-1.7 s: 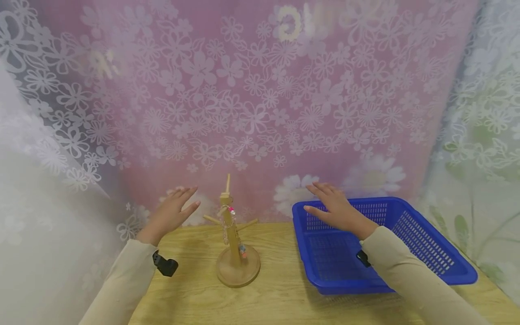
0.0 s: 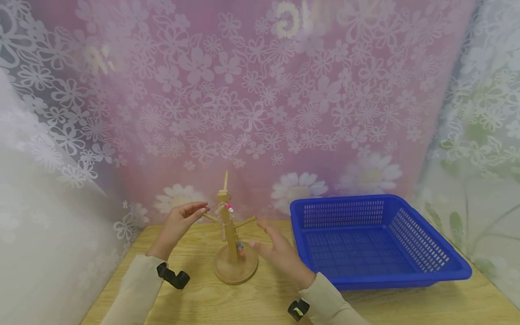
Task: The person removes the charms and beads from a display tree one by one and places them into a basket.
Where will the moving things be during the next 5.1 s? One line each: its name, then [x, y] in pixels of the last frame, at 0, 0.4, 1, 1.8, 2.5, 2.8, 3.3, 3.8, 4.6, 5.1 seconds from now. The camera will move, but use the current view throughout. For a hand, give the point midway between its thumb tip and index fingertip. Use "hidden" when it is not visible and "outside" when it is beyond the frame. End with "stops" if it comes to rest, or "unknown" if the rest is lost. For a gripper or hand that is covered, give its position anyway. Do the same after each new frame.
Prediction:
small figurine keychain: [241, 247] [241, 247] [241, 247] [241, 247] [240, 247] [242, 248] [247, 246] [252, 239] [251, 233] [253, 230]
right hand: [258, 230] [251, 241] [250, 248] [246, 250] [244, 252] [247, 250] [253, 248] [258, 242] [257, 236] [259, 233]

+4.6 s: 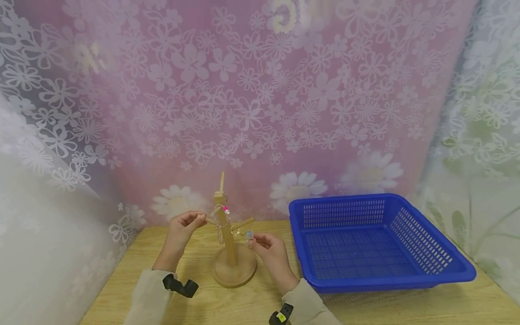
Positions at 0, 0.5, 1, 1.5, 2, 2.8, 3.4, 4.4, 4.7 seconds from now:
small figurine keychain: [249, 236] [251, 233] [254, 227] [255, 224] [258, 221] [262, 215] [269, 209] [297, 202] [304, 201]
right hand: [255, 238] [257, 235] [260, 231] [261, 227] [264, 224] [268, 218] [275, 214] [303, 206] [309, 204]

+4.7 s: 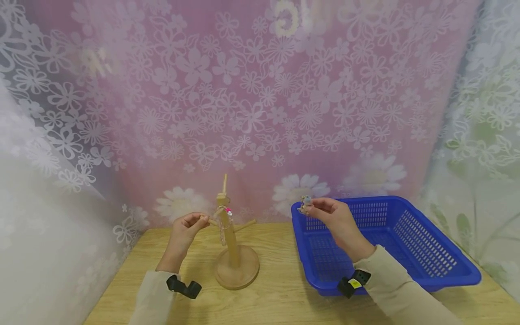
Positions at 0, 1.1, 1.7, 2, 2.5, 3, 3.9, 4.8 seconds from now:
small figurine keychain: [306, 202] [322, 201] [330, 201] [328, 205] [322, 211] [323, 214] [326, 227] [326, 247]
right hand: [312, 206] [330, 201] [338, 203] [336, 206] [329, 212] [329, 214] [331, 227] [334, 217]

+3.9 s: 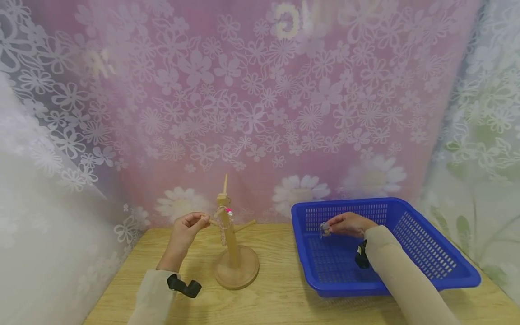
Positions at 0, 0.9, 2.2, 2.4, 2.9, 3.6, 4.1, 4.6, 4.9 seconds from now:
small figurine keychain: [325, 227] [325, 247] stops
right hand: [331, 228] [333, 218] [293, 207] [287, 208] [276, 212] [260, 216] [249, 218] [238, 217] [237, 217]

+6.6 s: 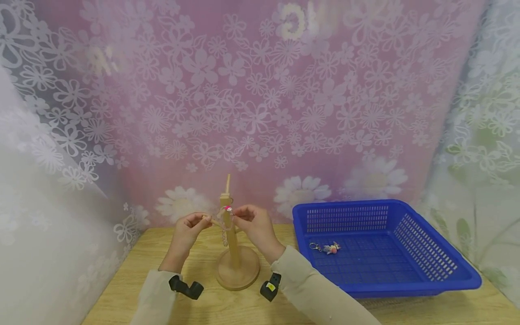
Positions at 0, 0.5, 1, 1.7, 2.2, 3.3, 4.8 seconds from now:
pink bead loop with charm: [228, 210] [229, 213] [228, 212] [224, 208] [223, 209] [217, 211] [260, 208]
right hand: [237, 216] [235, 214] [234, 211] [231, 207] [229, 205] [225, 209] [266, 205]

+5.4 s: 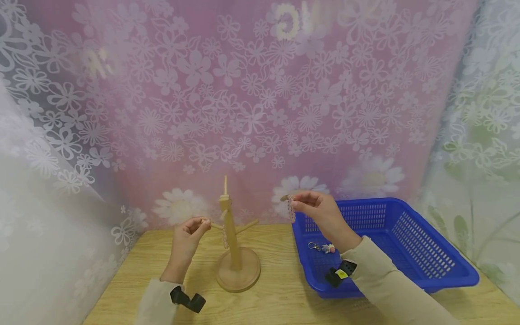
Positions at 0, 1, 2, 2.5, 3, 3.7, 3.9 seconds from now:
pink bead loop with charm: [291, 209] [318, 206] [339, 208] [342, 216] [347, 224] [341, 235] [339, 236]
wooden display tree: [232, 241] [237, 242] [244, 244] stops
left hand: [217, 221] [220, 229] [232, 239] [225, 235] [214, 215] [221, 190] [225, 188]
right hand: [296, 202] [325, 199] [347, 203] [349, 210] [354, 219] [349, 228] [347, 229]

